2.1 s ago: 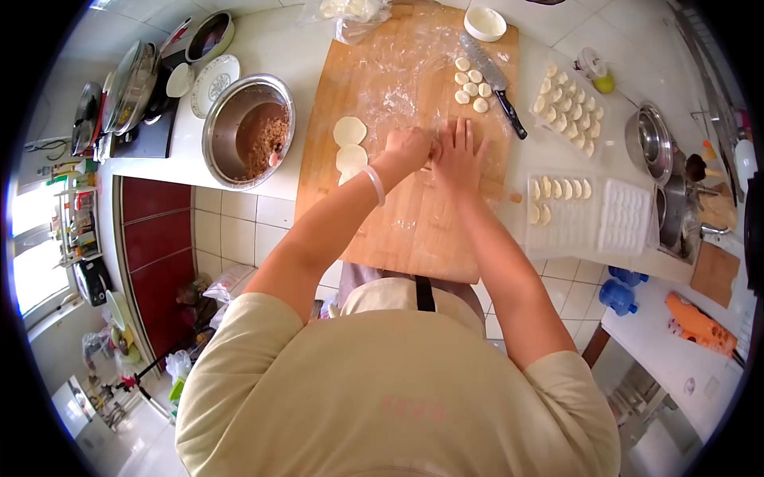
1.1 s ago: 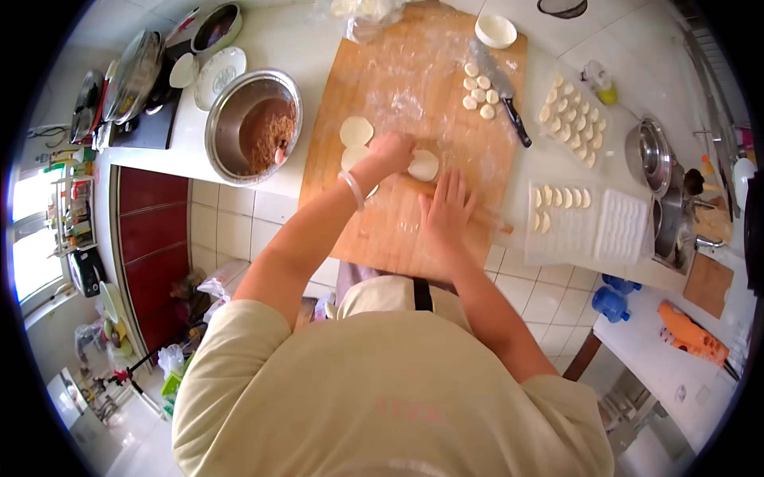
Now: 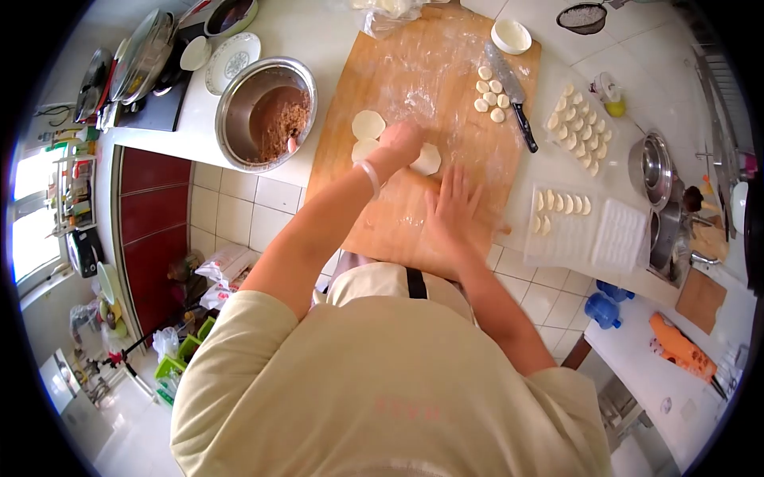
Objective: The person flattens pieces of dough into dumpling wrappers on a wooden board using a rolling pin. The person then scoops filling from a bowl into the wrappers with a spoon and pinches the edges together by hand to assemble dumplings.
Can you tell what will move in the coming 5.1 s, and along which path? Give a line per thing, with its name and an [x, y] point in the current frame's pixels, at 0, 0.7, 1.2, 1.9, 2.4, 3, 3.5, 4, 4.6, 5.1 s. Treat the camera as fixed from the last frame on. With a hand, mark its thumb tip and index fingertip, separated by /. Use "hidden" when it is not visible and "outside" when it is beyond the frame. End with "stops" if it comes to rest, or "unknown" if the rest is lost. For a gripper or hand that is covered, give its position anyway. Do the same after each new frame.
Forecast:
wooden rolling pin: [451, 202] [453, 206] [456, 206] [465, 188] [462, 187] [462, 194] [463, 193] [464, 188] [466, 178] [453, 190]
round piece of dough: [425, 159] [374, 176] stops
round piece of dough: [485, 73] [485, 73] [462, 101] [429, 144] [428, 160] [426, 122] [431, 162] [431, 156] [428, 155] [426, 153]
left hand: [416, 147]/[414, 143] [409, 94]/[407, 70] [413, 102]/[426, 91] [429, 138]/[435, 128] [425, 143]/[424, 139] [416, 109]/[415, 108] [429, 146]/[429, 141] [424, 146]/[424, 144] [428, 140]/[428, 137] [417, 145]/[415, 140]
right hand: [434, 194]/[451, 172] [431, 208]/[440, 187] [434, 207]/[441, 187] [441, 185]/[447, 166] [431, 175]/[449, 157] [436, 192]/[446, 177] [437, 185]/[452, 167] [435, 173]/[452, 154] [442, 142]/[464, 124] [426, 173]/[447, 154]

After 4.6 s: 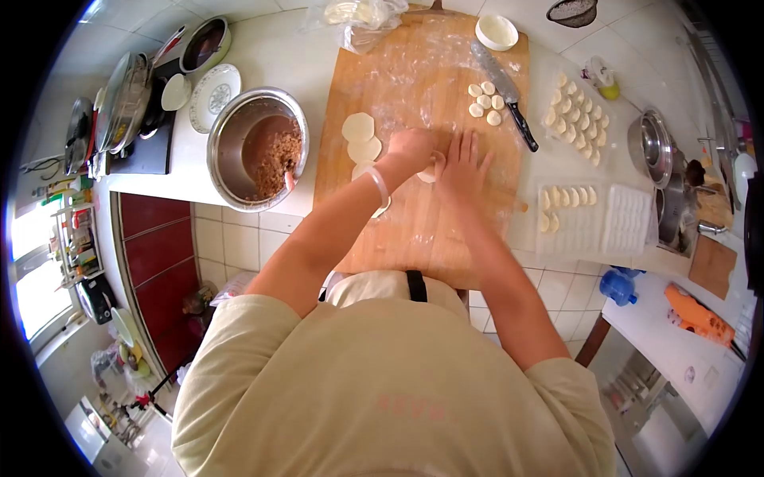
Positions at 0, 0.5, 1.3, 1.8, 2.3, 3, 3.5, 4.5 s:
wooden rolling pin: [470, 190] [459, 204] [461, 209] [461, 210] [466, 210] [474, 199] [475, 190] [464, 212]
round piece of dough: [429, 169] [426, 166] [382, 131] stops
round piece of dough: [474, 89] [474, 89] [474, 90] hidden hidden [437, 173] [435, 179] [430, 175]
left hand: [427, 155]/[426, 152] [416, 161]/[413, 155] [470, 97]/[484, 87] [429, 135]/[434, 131] [466, 161]/[471, 127] [436, 166]/[432, 163] [441, 164]/[437, 160] [426, 162]/[424, 156]
right hand: [441, 156]/[462, 134] [430, 190]/[448, 167] [436, 208]/[442, 184] [436, 210]/[442, 188] [440, 214]/[441, 194] [442, 184]/[455, 160] [447, 159]/[464, 140] [438, 195]/[454, 173]

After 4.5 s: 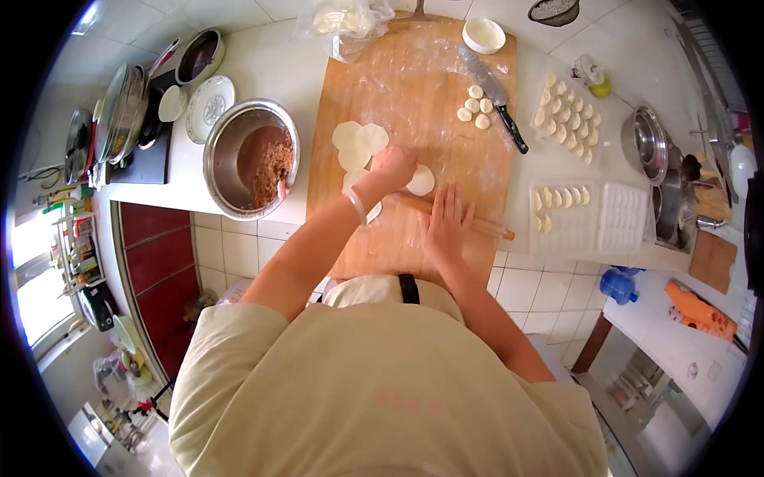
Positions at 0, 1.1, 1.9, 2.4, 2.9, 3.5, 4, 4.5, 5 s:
round piece of dough: [420, 180] [418, 187] [381, 138] stops
round piece of dough: [475, 92] [475, 92] [475, 92] [475, 92] [475, 92] [475, 92] [458, 123] [440, 155] [422, 186]
round piece of dough: [472, 106] [472, 106] [476, 105] [479, 104] [480, 117] [481, 138] stops
round piece of dough: [482, 122] [482, 122] [485, 118] [487, 115] [486, 134] [483, 162] stops
round piece of dough: [486, 106] [486, 106] [491, 100] [495, 96] [496, 118] [496, 153] stops
left hand: [415, 168]/[413, 162] [416, 168]/[411, 165] [493, 121]/[502, 93] [487, 124]/[491, 97] [482, 145]/[490, 126] [471, 70]/[477, 69] [435, 131]/[444, 119] [455, 169]/[458, 138] [427, 174]/[433, 163]
right hand: [427, 200]/[443, 177] [435, 172]/[457, 150] [438, 222]/[446, 198] [438, 221]/[446, 199] [439, 221]/[446, 199] [440, 220]/[447, 198] [440, 220]/[445, 200] [437, 220]/[439, 204] [438, 172]/[450, 150]

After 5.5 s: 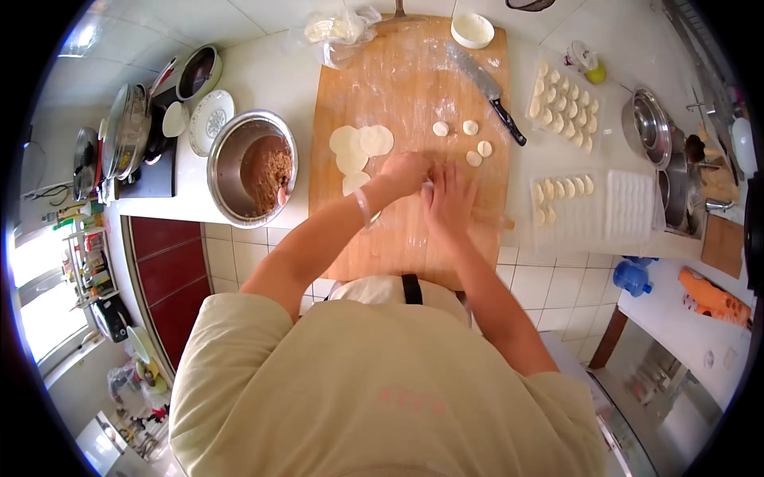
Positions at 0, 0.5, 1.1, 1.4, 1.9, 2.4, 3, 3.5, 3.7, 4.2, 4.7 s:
wooden rolling pin: [456, 209] [460, 220] [462, 207] [457, 218] [462, 206] [460, 207] [446, 229] [447, 237] [470, 235] [479, 214] [461, 221]
round piece of dough: [426, 184] [435, 189] [427, 190] [425, 186] [422, 188] [420, 190] [417, 194] [388, 151] stops
round piece of dough: [441, 129] [441, 129] [441, 129] [441, 129] [441, 129] [441, 129] [441, 129] [441, 129] [471, 170] [451, 171] [433, 172]
left hand: [417, 175]/[418, 169] [433, 174]/[434, 170] [421, 182]/[422, 176] [416, 179]/[417, 176] [419, 175]/[419, 169] [415, 177]/[415, 171] [402, 184]/[402, 182] [436, 172]/[439, 157] [469, 171]/[475, 160] [447, 184]/[447, 174] [420, 149]/[422, 143]
right hand: [429, 186]/[440, 167] [437, 221]/[447, 199] [436, 179]/[453, 154] [428, 203]/[444, 180] [434, 174]/[451, 151] [435, 174]/[455, 151] [418, 226]/[434, 202] [438, 244]/[439, 226] [460, 240]/[464, 224] [456, 190]/[469, 167] [438, 223]/[444, 206]

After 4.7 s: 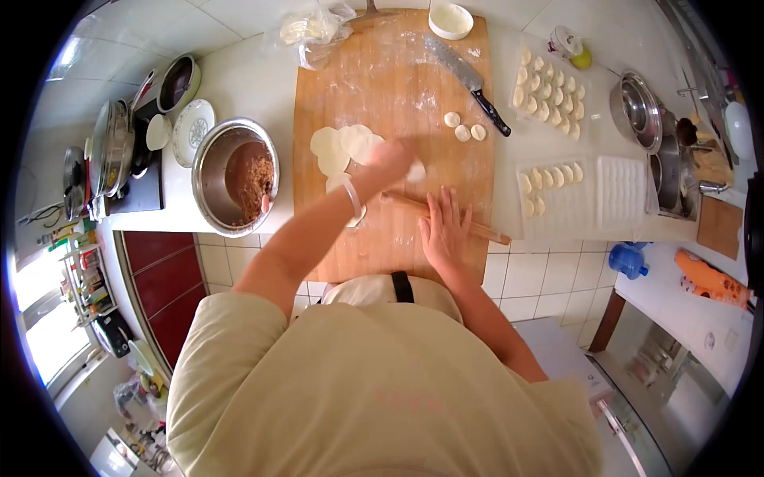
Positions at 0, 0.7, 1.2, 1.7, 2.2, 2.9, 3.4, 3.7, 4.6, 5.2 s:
wooden rolling pin: [446, 217] [464, 204] [462, 205] [452, 221] [455, 215] [448, 223] [446, 223] [445, 220] [465, 220] [466, 205]
round piece of dough: [414, 171] [421, 195] [421, 190] [418, 184] [424, 184] [419, 182] [419, 187] [419, 183] [388, 132] [388, 132]
round piece of dough: [451, 119] [451, 119] [451, 119] [451, 119] [451, 119] [451, 119] [451, 119] [451, 119] [429, 190] [420, 193]
left hand: [402, 146]/[403, 140] [428, 184]/[423, 175] [419, 176]/[414, 171] [409, 179]/[410, 173] [413, 179]/[412, 175] [408, 175]/[406, 172] [409, 178]/[404, 174] [408, 175]/[407, 167] [434, 178]/[435, 173] [420, 179]/[420, 173]
right hand: [423, 220]/[429, 203] [436, 175]/[450, 151] [429, 194]/[444, 171] [424, 213]/[438, 190] [426, 203]/[444, 180] [421, 213]/[439, 190] [418, 211]/[439, 188] [418, 208]/[440, 185] [439, 206]/[450, 185] [437, 175]/[452, 155]

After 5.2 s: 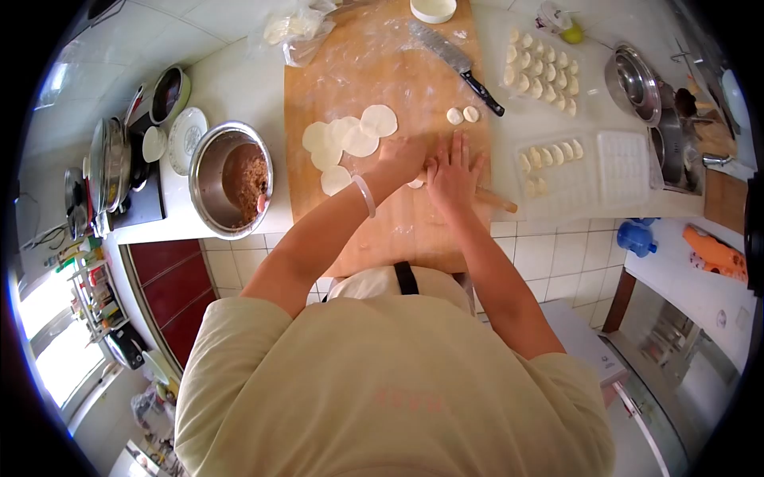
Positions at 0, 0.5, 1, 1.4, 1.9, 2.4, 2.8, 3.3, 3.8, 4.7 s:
wooden rolling pin: [463, 188] [473, 232] [462, 219] [456, 217] [454, 216] [458, 203] [456, 206] [455, 204] [456, 216] [471, 192]
round piece of dough: [417, 180] [470, 185] [430, 189] [422, 184] [420, 182] [421, 176] [420, 175] [419, 174] [386, 110] [386, 110]
left hand: [414, 166]/[415, 159] [466, 175]/[469, 167] [423, 179]/[422, 176] [418, 175]/[414, 169] [412, 177]/[411, 172] [409, 168]/[410, 163] [405, 168]/[405, 164] [409, 165]/[407, 157] [454, 115]/[458, 106] [425, 165]/[428, 156]
right hand: [431, 161]/[445, 139] [451, 236]/[461, 216] [437, 210]/[451, 184] [432, 199]/[445, 173] [422, 207]/[439, 182] [427, 176]/[445, 151] [423, 180]/[441, 155] [425, 173]/[447, 150] [428, 211]/[436, 187] [437, 162]/[452, 140]

